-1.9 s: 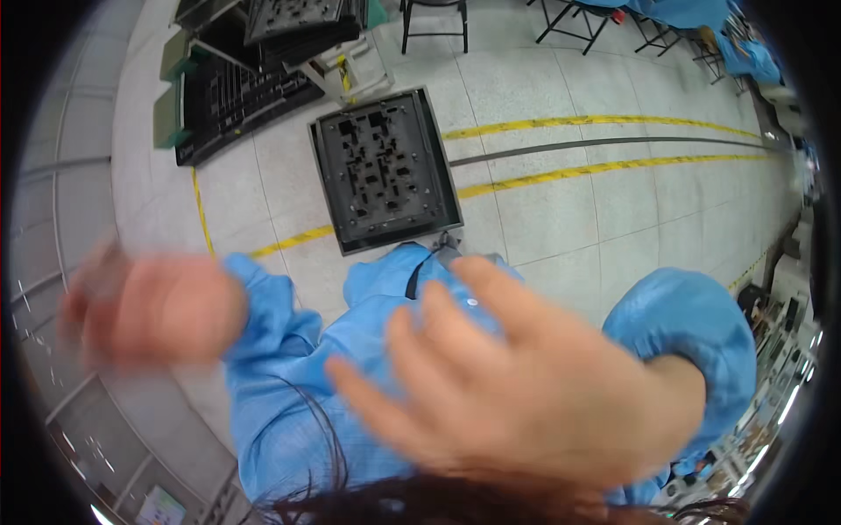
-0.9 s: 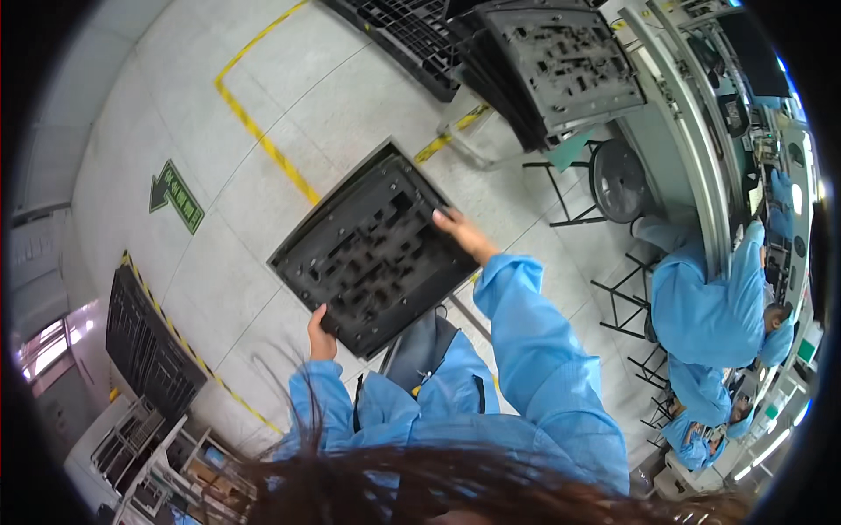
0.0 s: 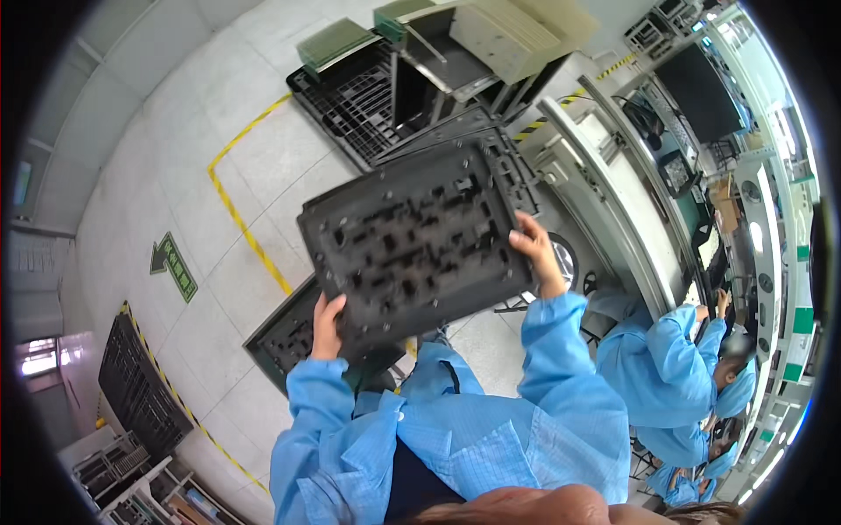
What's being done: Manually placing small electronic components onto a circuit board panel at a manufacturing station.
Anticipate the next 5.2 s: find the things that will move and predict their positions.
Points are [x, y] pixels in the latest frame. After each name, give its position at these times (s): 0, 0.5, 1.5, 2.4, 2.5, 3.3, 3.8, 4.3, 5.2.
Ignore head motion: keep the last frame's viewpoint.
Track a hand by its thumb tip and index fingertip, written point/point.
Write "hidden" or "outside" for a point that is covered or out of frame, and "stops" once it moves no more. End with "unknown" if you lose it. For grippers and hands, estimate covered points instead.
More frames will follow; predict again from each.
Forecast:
black carrier tray with cutouts: [415, 243] [469, 172] [463, 168] stops
black carrier tray with cutouts: [292, 341] [292, 341] [314, 343] [303, 369] [338, 325] [474, 168] [626, 176] stops
left hand: [340, 297]/[341, 280] [318, 243]/[330, 240] [285, 381]/[292, 379] [257, 429]/[249, 392] [267, 403]/[260, 364] [400, 166]/[389, 155] [603, 137]/[589, 137] [594, 138]/[581, 134] [599, 136]/[582, 123]
right hand: [508, 238]/[508, 212] [535, 147]/[540, 136] [363, 348]/[367, 324] [390, 346]/[385, 334] [442, 310]/[436, 294] [567, 182]/[555, 178] [650, 221]/[643, 218] [642, 211]/[634, 209] [646, 217]/[637, 218]

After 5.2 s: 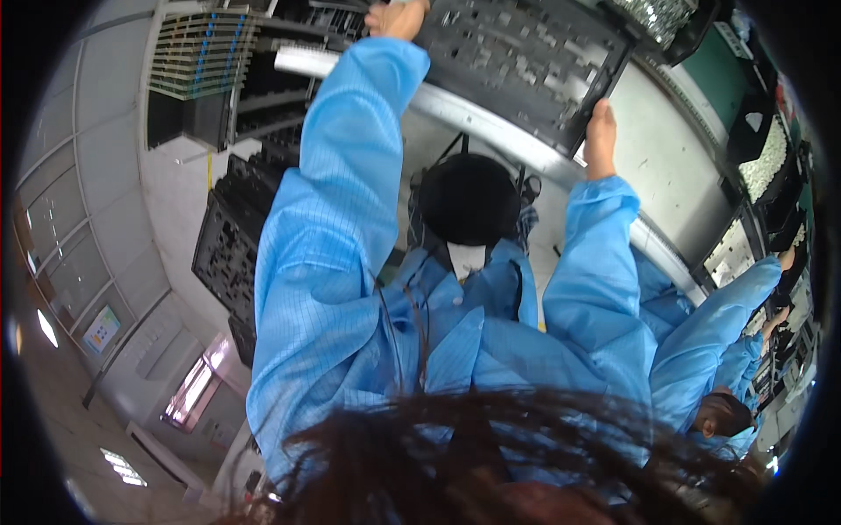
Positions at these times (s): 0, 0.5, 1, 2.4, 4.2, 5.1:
white circuit board panel: hidden hidden hidden [190, 78] [536, 45] [547, 46]
round black stool: [469, 199] [480, 200] [493, 196] hidden hidden hidden
left hand: [431, 8]/[399, 2] [464, 179]/[449, 154] [479, 178]/[466, 155] [214, 72]/[192, 83] outside outside
right hand: [610, 105]/[598, 102] [601, 170]/[608, 151] [591, 165]/[601, 147] [327, 215]/[328, 189] [627, 70]/[637, 58] [638, 76]/[644, 65]

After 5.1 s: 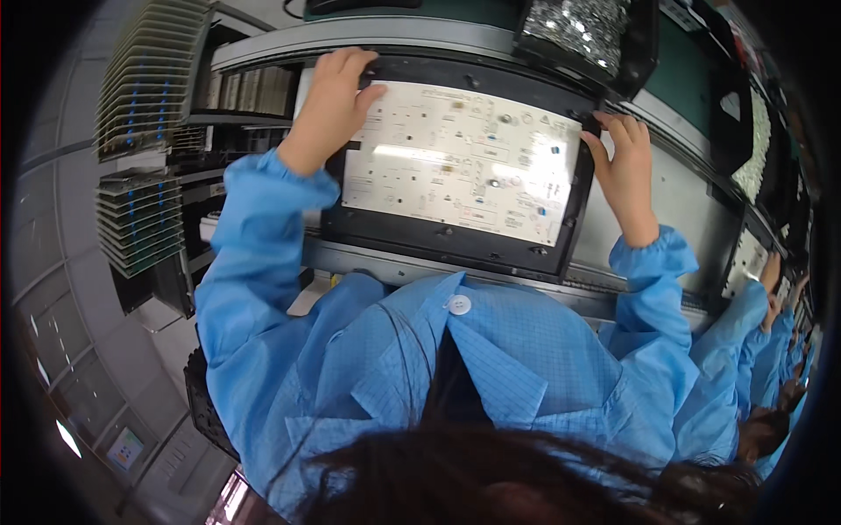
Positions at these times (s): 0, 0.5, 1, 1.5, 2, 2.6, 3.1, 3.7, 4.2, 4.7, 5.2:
bunch of small metal components: hidden hidden hidden hidden hidden hidden hidden hidden [555, 23] [533, 159] [526, 163]
left hand: [383, 88]/[380, 60] [378, 76]/[387, 71] [354, 119]/[367, 104] [350, 113]/[359, 100] [346, 189]/[361, 181] [375, 216]/[391, 192] [350, 204]/[362, 196] [446, 230]/[464, 220] [355, 175]/[341, 152] [360, 174]/[352, 155] [504, 167]/[507, 153]
right hand: [594, 134]/[598, 116] [581, 124]/[591, 126] [487, 85]/[481, 76] [587, 146]/[577, 124] [605, 158]/[599, 144] [582, 229]/[587, 213] [547, 262]/[551, 246] [555, 37]/[562, 26] [564, 23]/[556, 8] [544, 164]/[541, 162] [560, 176]/[553, 163]

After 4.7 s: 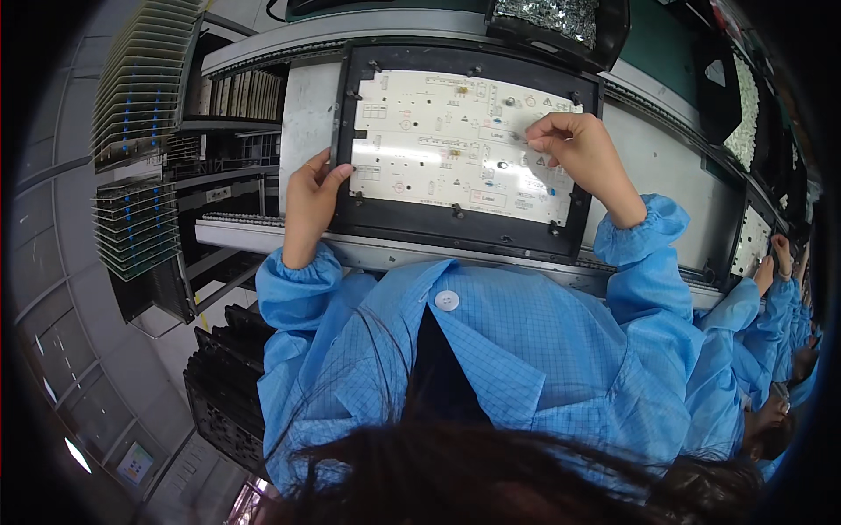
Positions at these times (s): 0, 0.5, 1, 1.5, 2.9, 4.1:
bunch of small metal components: [523, 136] [516, 141] [516, 126] [463, 130] hidden hidden
left hand: [349, 165]/[341, 147] [494, 146]/[496, 131] [501, 129]/[510, 123] [456, 130]/[463, 122] [539, 100]/[540, 98] [512, 118]/[515, 114]
right hand: [535, 141]/[532, 139] [552, 152]/[544, 140] [584, 109]/[575, 107] [562, 102]/[569, 87] [593, 146]/[592, 142] [569, 105]/[578, 93]

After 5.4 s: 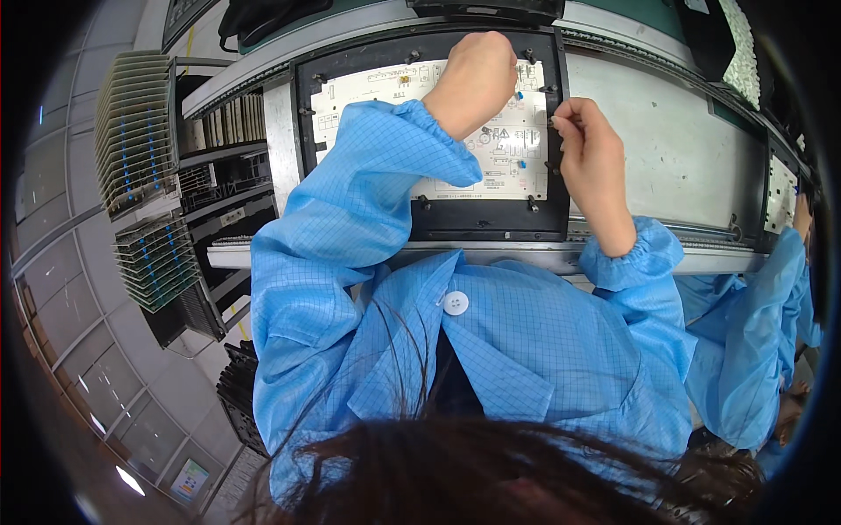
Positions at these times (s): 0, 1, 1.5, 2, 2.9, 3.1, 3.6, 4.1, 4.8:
black carrier tray with cutouts: [428, 134] [428, 134] [428, 134] [428, 134] [428, 134] [428, 134] [428, 134] [428, 134] [468, 133]
white circuit board panel: [426, 129] [426, 129] [426, 129] [426, 129] [426, 129] [426, 129] [426, 129] [426, 129] [466, 128]
left hand: [509, 63]/[508, 58] [483, 127]/[489, 120] [454, 113]/[462, 107] [525, 134]/[526, 129] [522, 141]/[522, 129] [512, 146]/[514, 134] [519, 141]/[533, 124] [527, 133]/[532, 130] [539, 138]/[538, 131]
right hand: [562, 119]/[560, 115] [551, 133]/[549, 119] [515, 127]/[515, 118] [592, 119]/[596, 119] [563, 137]/[560, 131] [562, 134]/[561, 125] [564, 133]/[560, 112] [580, 54]/[576, 41] [609, 62]/[604, 50]

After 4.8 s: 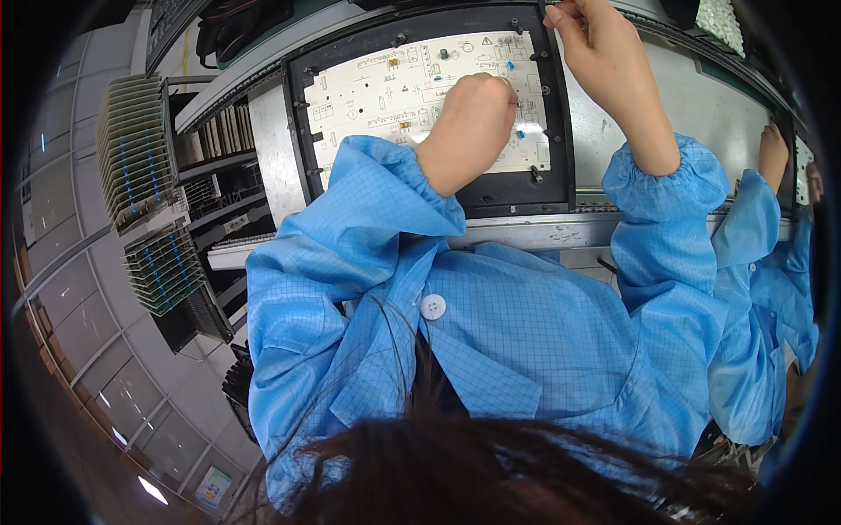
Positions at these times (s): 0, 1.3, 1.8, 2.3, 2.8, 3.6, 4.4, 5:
black carrier tray with cutouts: [236, 398] [236, 398] [275, 419] [218, 447] [286, 188] [159, 364] stops
black carrier tray with cutouts: [427, 108] [614, 188] [614, 188] [614, 188] [614, 188] hidden hidden hidden
white circuit board panel: [424, 102] [622, 179] [622, 179] [622, 179] [622, 179] hidden hidden hidden
white circuit board panel: hidden hidden hidden hidden hidden [163, 318] [157, 262] [343, 110]
left hand: [512, 107]/[511, 100] [392, 188]/[383, 144] [295, 458]/[313, 456] [225, 447]/[247, 434] [249, 197]/[269, 197] [174, 312]/[170, 332] [181, 333]/[152, 352] [238, 125]/[227, 92]
right hand: [564, 14]/[557, 4] [265, 86]/[261, 80] [263, 380]/[252, 359] [232, 320]/[202, 284] [455, 105]/[451, 66] [456, 33]/outside [187, 381]/[138, 368] [452, 24]/[437, 16]

